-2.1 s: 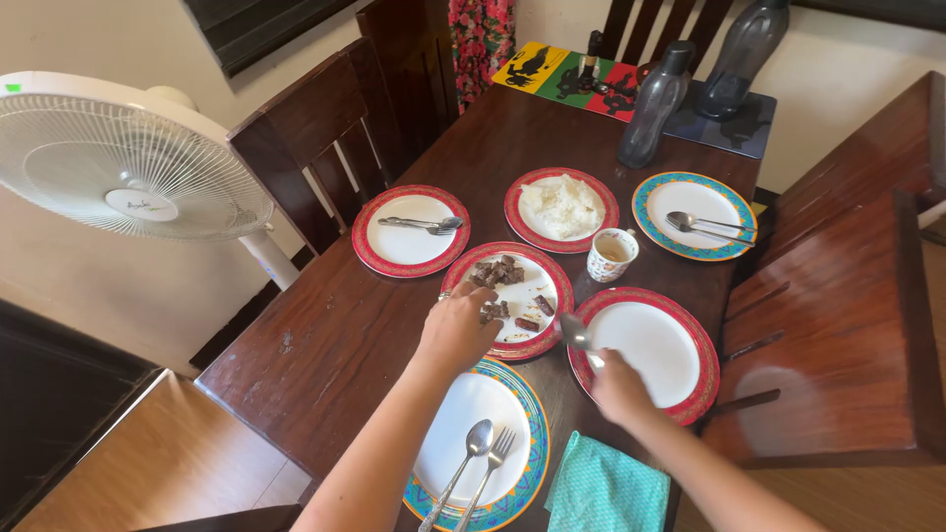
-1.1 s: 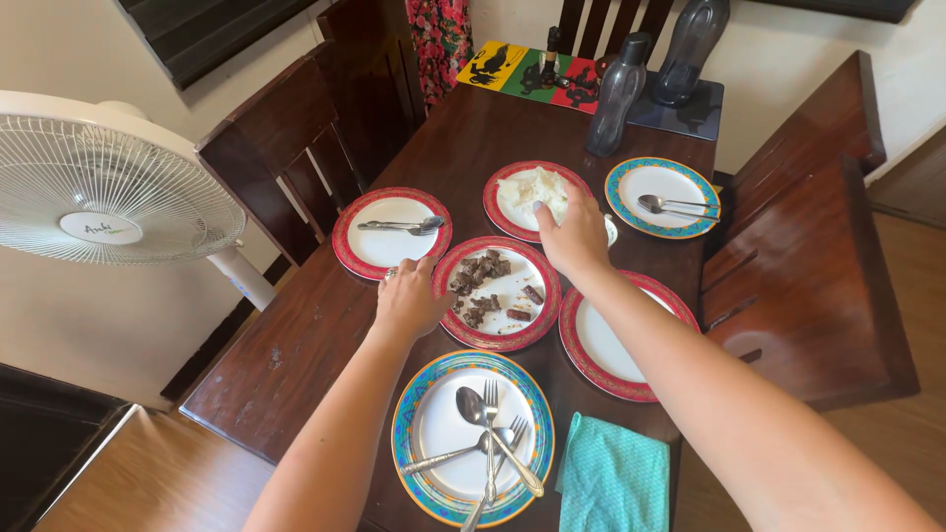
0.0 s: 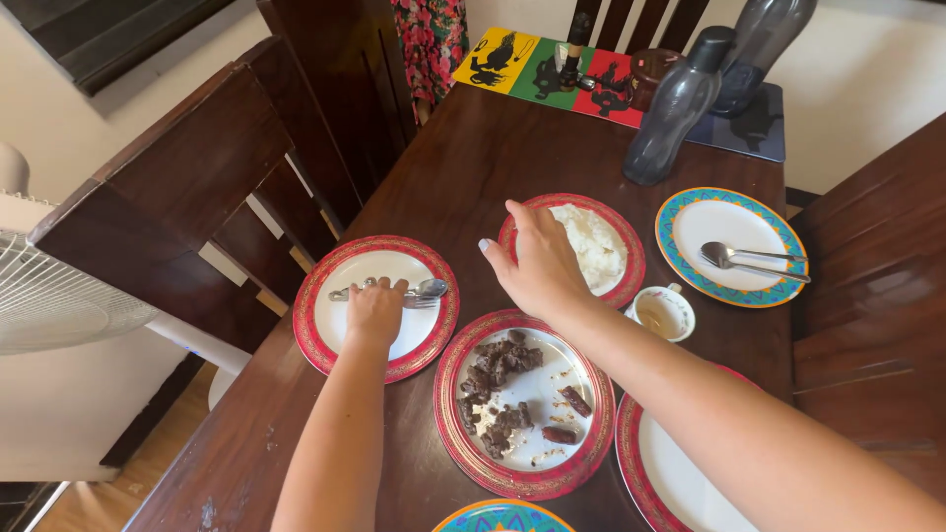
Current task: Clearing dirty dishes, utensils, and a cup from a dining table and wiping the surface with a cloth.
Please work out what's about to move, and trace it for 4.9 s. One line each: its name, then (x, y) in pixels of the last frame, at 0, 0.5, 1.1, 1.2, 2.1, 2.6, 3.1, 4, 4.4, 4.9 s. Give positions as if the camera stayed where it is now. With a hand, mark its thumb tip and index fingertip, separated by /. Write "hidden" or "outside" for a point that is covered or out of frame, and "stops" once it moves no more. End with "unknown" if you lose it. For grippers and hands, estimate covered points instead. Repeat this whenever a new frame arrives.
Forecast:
metal spoon and fork: (393, 293) (391, 304) (460, 254) (518, 238) (743, 336) (717, 271) (718, 210) (592, 273) (527, 460) (463, 527)
metal spoon and fork: (749, 260) (749, 260) (749, 260) (749, 260) (749, 260) (732, 262) (744, 254) (671, 320) (503, 318) outside
left hand: (388, 305)/(398, 290) (388, 317)/(377, 303) (444, 278)/(433, 272) (506, 264)/(495, 266) (760, 379)/(731, 375) (731, 299)/(713, 301) (746, 232)/(731, 245) (661, 309)/(658, 316) outside outside
right hand: (488, 245)/(512, 202) (481, 242)/(506, 200) (561, 245)/(590, 198) (617, 247)/(650, 203) (782, 294)/(811, 269) (733, 271)/(735, 238) (756, 271)/(750, 253) (678, 320)/(672, 318) (539, 290)/(532, 298) outside

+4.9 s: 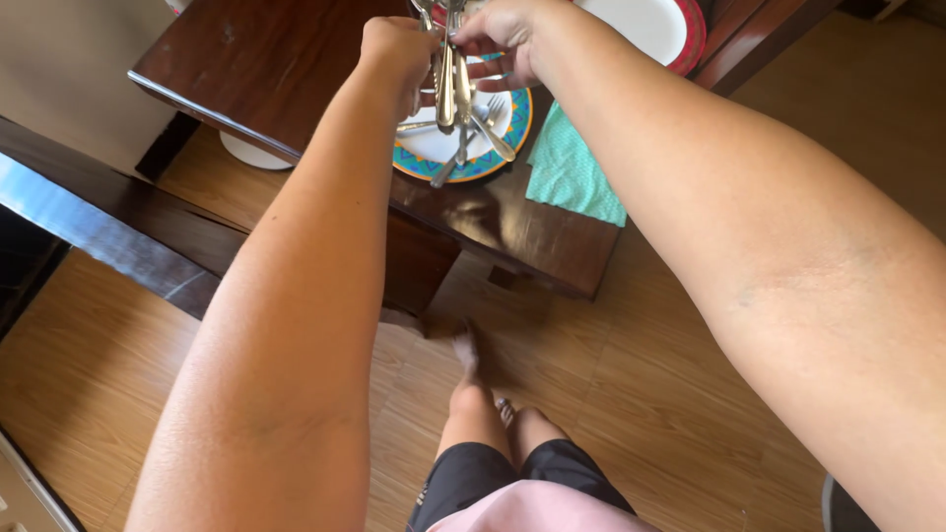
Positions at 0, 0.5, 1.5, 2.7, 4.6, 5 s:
empty red-rimmed plate: outside outside outside outside (598, 61) (598, 61)
metal spoon and fork: (442, 62) (429, 104) (431, 159) stops
metal spoon and fork: (460, 62) (447, 104) (444, 155) stops
left hand: (444, 28)/(449, 33) (436, 109)/(428, 109) outside outside outside outside
right hand: (453, 38)/(456, 40) (444, 108)/(443, 107) outside outside outside outside

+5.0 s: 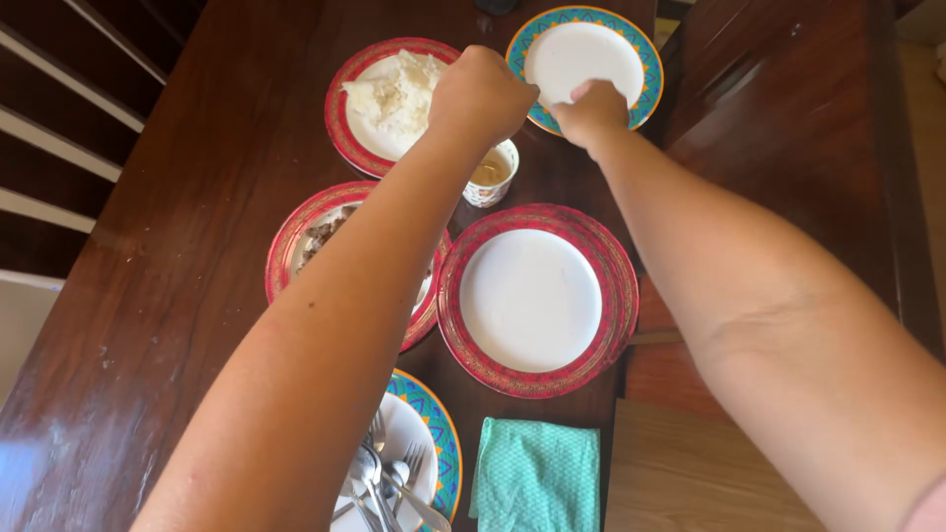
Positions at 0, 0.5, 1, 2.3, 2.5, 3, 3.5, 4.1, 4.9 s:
blue-rimmed patterned plate: (584, 69) (556, 81) (560, 75) (586, 247) (570, 285) (567, 325) (576, 330) (572, 377) (572, 377)
metal spoon and fork: (404, 468) (404, 468) (404, 468) (404, 468) (404, 468) (404, 468) (404, 468) (404, 468) (370, 476)
left hand: (520, 92)/(500, 91) (520, 111)/(511, 115) (531, 86)/(526, 85) (464, 185)/(433, 168) (459, 243)/(435, 224) (485, 306)/(458, 252) (493, 310)/(470, 260) (445, 321)/(428, 289) (270, 442)/(257, 389)
right hand: (548, 113)/(568, 102) (569, 139)/(612, 136) (580, 121)/(610, 135) (618, 261)/(635, 232) (608, 292)/(628, 261) (609, 310)/(616, 279) (614, 312)/(646, 292) (575, 319)/(601, 297) (451, 392)/(442, 361)

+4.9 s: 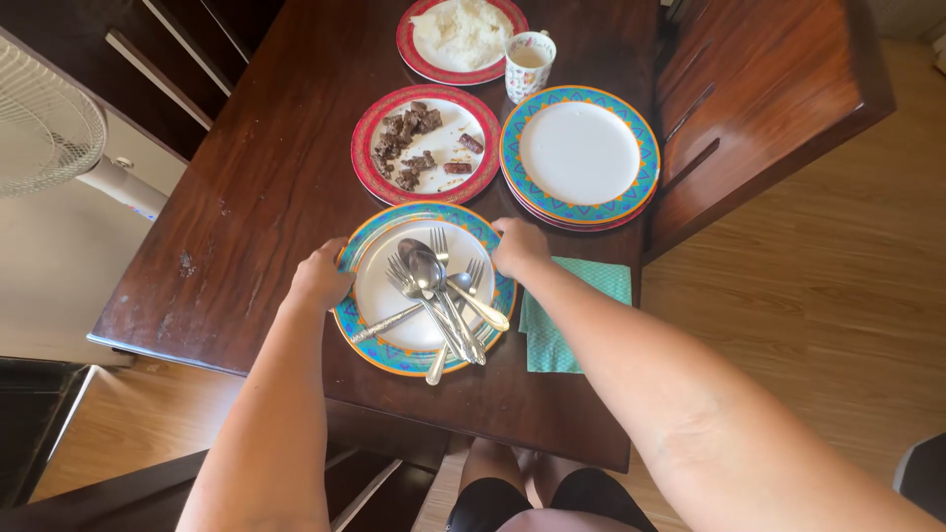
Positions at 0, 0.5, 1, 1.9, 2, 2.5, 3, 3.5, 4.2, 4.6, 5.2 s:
blue-rimmed patterned plate: (423, 288) (530, 167) (586, 118) stops
white floral cup: (528, 66) (528, 66) (528, 66) (528, 66) (528, 66) (529, 45) (536, 93) (557, 131) (571, 131) (564, 133) (554, 129)
metal spoon and fork: (464, 294) (563, 192) (615, 156) (618, 165) (618, 165) (602, 156) (585, 146) (592, 137) (621, 112) (613, 102) (613, 102)
metal spoon and fork: (430, 306) (536, 194) (588, 146) (591, 157) (591, 157) (591, 157) (572, 136) (579, 136) (596, 132) stops
metal spoon and fork: (443, 300) (554, 182) (605, 129) (608, 130) (608, 130) (608, 130) (585, 121) (587, 129) (602, 124) stops
metal spoon and fork: (424, 321) (513, 218) (570, 174) (586, 148) (586, 148) (586, 148) (568, 145) hidden hidden hidden hidden
left hand: (351, 275)/(342, 236) (438, 161)/(431, 118) (507, 153)/(487, 110) (526, 104)/(495, 67) (536, 84)/(507, 29) (537, 76)/(517, 24) (547, 120)/(529, 65) (560, 155)/(548, 97) (585, 163)/(568, 94) (582, 169)/(548, 80) (518, 182)/(512, 164)
right hand: (497, 248)/(491, 227) (594, 150)/(592, 119) (638, 124)/(630, 91) (616, 115)/(627, 94) (609, 116)/(624, 94) (564, 172)/(587, 96) (556, 173)/(628, 131) (596, 171)/(609, 143) (612, 144)/(607, 136) (604, 160)/(605, 142) (585, 181)/(616, 139)

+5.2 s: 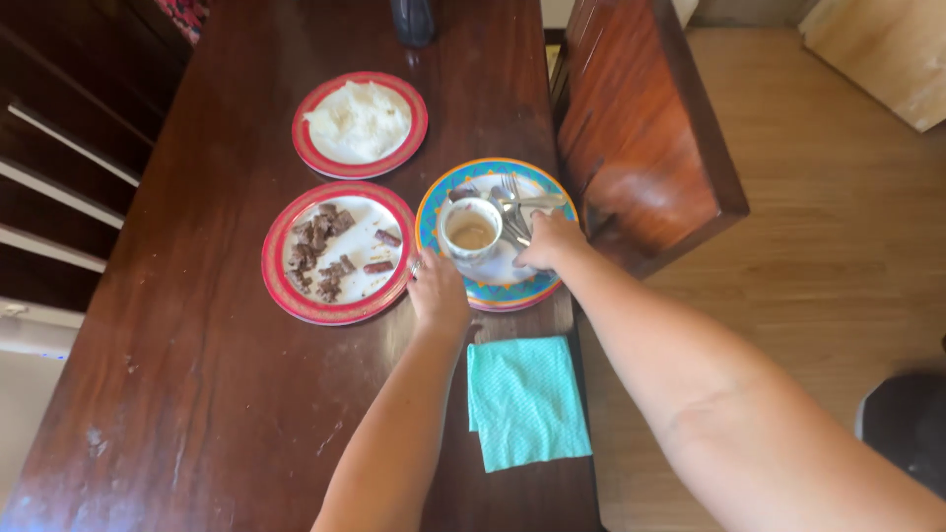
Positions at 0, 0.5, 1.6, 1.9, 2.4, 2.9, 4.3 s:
blue-rimmed patterned plate: (497, 232) (497, 232) (509, 233) (509, 202) (490, 144) (501, 95) (484, 52)
white floral cup: (470, 235) (470, 235) (490, 237) (486, 209) (467, 151) (479, 95) (459, 41)
metal spoon and fork: (522, 201) (522, 201) (538, 209) (534, 188) (515, 132) (524, 85) (509, 44)
metal spoon and fork: (511, 232) (511, 232) (529, 233) (525, 215) (502, 156) (511, 109) (494, 65)
metal spoon and fork: (517, 223) (517, 223) (535, 225) (535, 209) (511, 148) (521, 106) (508, 61)
left hand: (450, 280)/(440, 263) (471, 282)/(469, 283) (490, 305)/(491, 295) (491, 268)/(490, 265) (468, 212)/(468, 208) (477, 159)/(478, 154) (276, 237)/(272, 236)
right hand: (518, 269)/(542, 217) (522, 269)/(543, 228) (543, 326)/(526, 235) (548, 310)/(518, 220) (524, 222)/(498, 152) (528, 172)/(507, 104) (403, 158)/(410, 159)

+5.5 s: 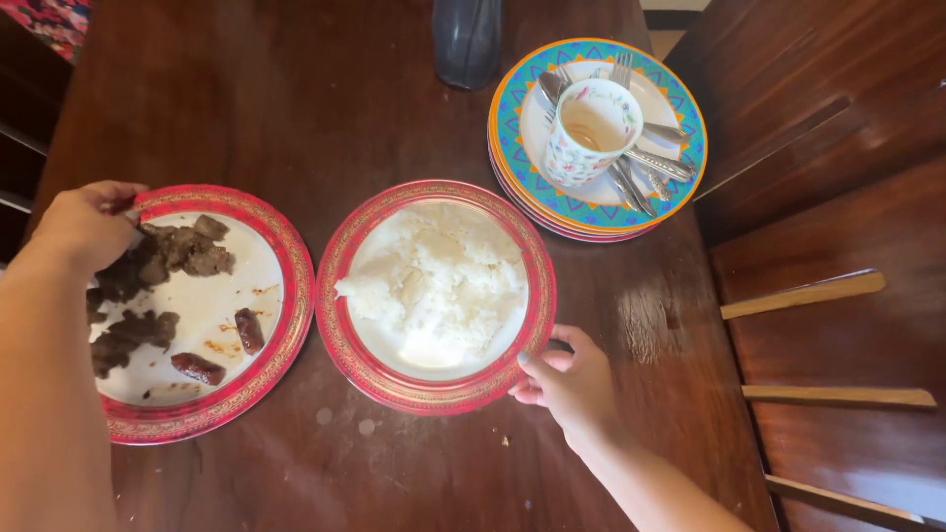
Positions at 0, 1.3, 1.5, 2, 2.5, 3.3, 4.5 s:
red-rimmed plate of rice: (436, 296) (493, 376) stops
red-rimmed plate of meat: (174, 312) (242, 440) stops
turquoise cloth: outside outside outside outside (636, 503) (607, 369) (578, 450)
left hand: (146, 218)/(145, 199) (628, 405)/(590, 332) (654, 476)/(616, 385) (615, 453)/(598, 382) (606, 431)/(575, 355) (518, 452)/(481, 379) outside/(427, 508)
right hand: (523, 359)/(536, 339) (653, 438)/(653, 374) outside/(651, 454) (606, 514)/(609, 510) (563, 518)/(584, 438) (553, 381)/(545, 334) (529, 450)/(526, 398)

